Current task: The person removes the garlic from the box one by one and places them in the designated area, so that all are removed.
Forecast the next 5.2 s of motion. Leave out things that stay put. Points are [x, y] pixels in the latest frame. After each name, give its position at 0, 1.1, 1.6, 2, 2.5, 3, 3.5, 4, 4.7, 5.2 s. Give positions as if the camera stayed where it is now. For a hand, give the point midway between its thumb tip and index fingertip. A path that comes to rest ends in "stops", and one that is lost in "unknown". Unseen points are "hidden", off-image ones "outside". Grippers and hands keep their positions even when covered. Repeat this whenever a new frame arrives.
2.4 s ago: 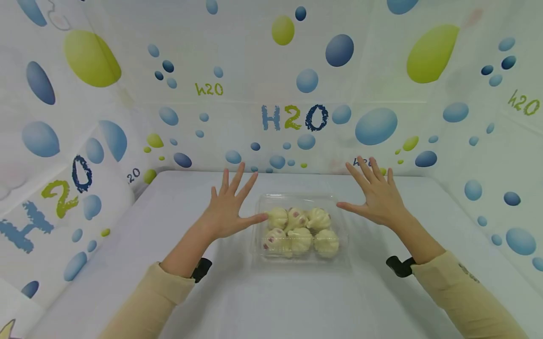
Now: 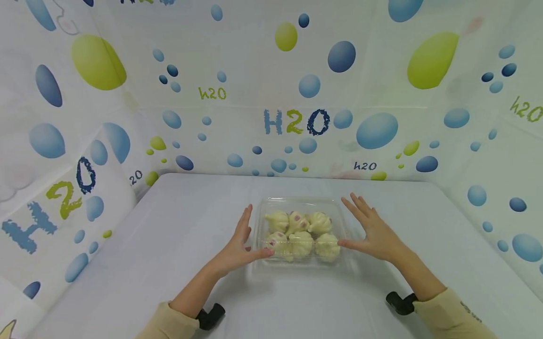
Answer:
left hand: [255, 226] [261, 232] [262, 234] [262, 233] [262, 233] stops

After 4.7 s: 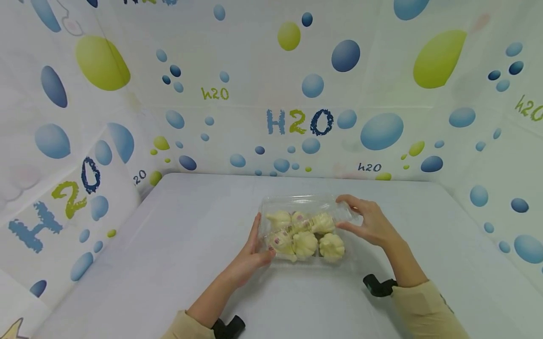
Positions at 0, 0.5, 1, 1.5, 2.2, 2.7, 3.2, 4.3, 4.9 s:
clear plastic clamshell box: [306, 231] [307, 231] [306, 231] [308, 224] [307, 218] [307, 214] [307, 213] [307, 220] [307, 221]
right hand: [329, 213] [327, 209] [327, 205] [340, 186] [334, 175] [336, 172] [336, 170] [332, 181] [332, 185]

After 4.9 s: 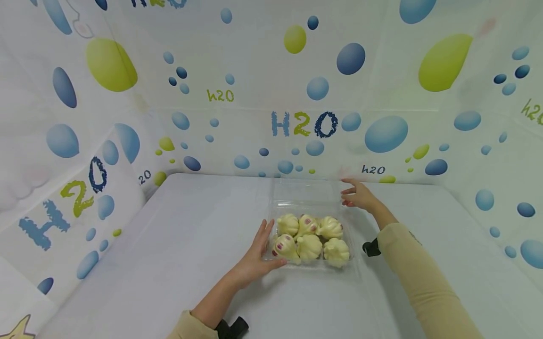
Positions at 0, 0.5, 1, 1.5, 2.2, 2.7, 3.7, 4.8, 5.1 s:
right hand: [335, 188] [335, 185] [337, 183] [333, 185] [318, 194] [304, 201] [282, 207] [274, 218] [274, 220]

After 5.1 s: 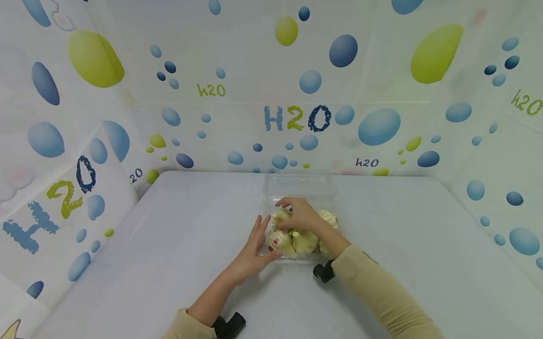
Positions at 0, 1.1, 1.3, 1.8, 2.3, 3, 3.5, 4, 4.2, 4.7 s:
white garlic bulb: [283, 218] [282, 216] [283, 213] [290, 205] [300, 203] [320, 200] [335, 200] [351, 202] [356, 204] [370, 206]
right hand: [269, 216] [271, 214] [271, 212] [278, 204] [288, 201] [307, 197] [323, 196] [341, 198] [347, 199] [361, 200]

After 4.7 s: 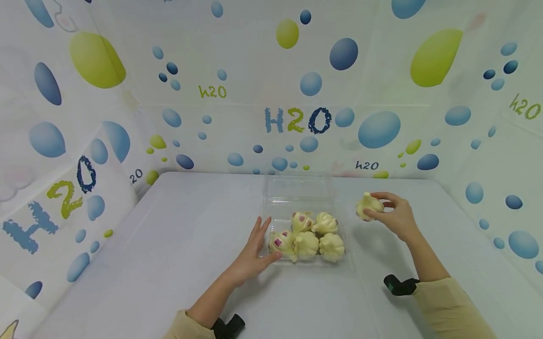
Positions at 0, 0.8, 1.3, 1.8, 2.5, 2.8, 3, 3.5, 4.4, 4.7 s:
white garlic bulb: [370, 208] [372, 214] [369, 218] [366, 218] stops
right hand: [361, 202] [364, 208] [361, 212] [356, 213] [358, 209] [361, 206] [364, 204] [362, 199] [340, 198] [332, 200]

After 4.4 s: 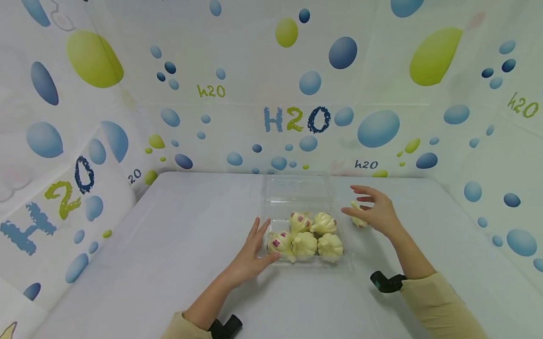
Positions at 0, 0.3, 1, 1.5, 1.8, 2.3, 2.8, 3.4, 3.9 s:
right hand: [340, 197] [331, 200] [309, 203] [298, 205] [293, 206] [288, 211] [286, 217] [283, 222] [282, 223]

